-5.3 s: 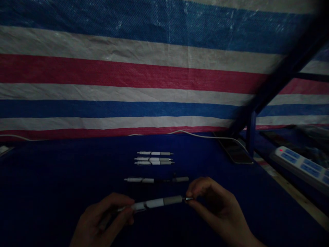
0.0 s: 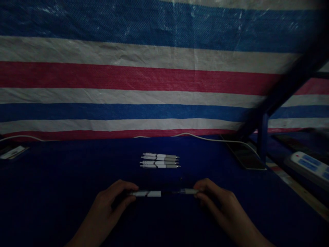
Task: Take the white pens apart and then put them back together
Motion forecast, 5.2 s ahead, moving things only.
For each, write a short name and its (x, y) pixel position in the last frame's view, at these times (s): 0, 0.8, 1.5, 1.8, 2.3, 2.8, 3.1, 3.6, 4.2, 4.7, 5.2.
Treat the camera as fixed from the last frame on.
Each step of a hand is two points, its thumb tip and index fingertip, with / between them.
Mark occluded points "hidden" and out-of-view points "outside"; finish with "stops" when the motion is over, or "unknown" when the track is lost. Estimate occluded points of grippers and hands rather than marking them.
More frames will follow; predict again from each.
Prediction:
white pen barrel: (150, 193) (158, 214) (158, 213) (158, 212) (159, 217) (150, 199) (150, 200) (151, 202) (157, 213) (156, 210) (158, 213)
grey pen grip section: (190, 191) (185, 213) (185, 212) (185, 211) (186, 216) (174, 195) (174, 196) (176, 199) (183, 209) (181, 207) (183, 213)
small metal pen tip: (181, 178) (181, 178) (181, 178) (181, 178) (181, 178) (184, 185) (187, 190) (191, 198) (194, 207) (191, 205) (185, 189)
left hand: (133, 194)/(139, 190) (143, 215)/(145, 212) (143, 213)/(145, 210) (143, 213)/(145, 210) (143, 217)/(145, 214) (138, 200)/(138, 198) (138, 200)/(138, 199) (139, 203)/(139, 203) (143, 214)/(142, 214) (142, 211)/(141, 212) (140, 213)/(142, 214)
right hand: (199, 193)/(195, 197) (193, 207)/(193, 224) (196, 213)/(190, 212) (194, 212)/(188, 210) (193, 216)/(189, 226) (191, 191)/(179, 175) (193, 187)/(186, 191) (192, 198)/(191, 198) (193, 202)/(192, 213) (193, 206)/(190, 210) (190, 204)/(199, 226)

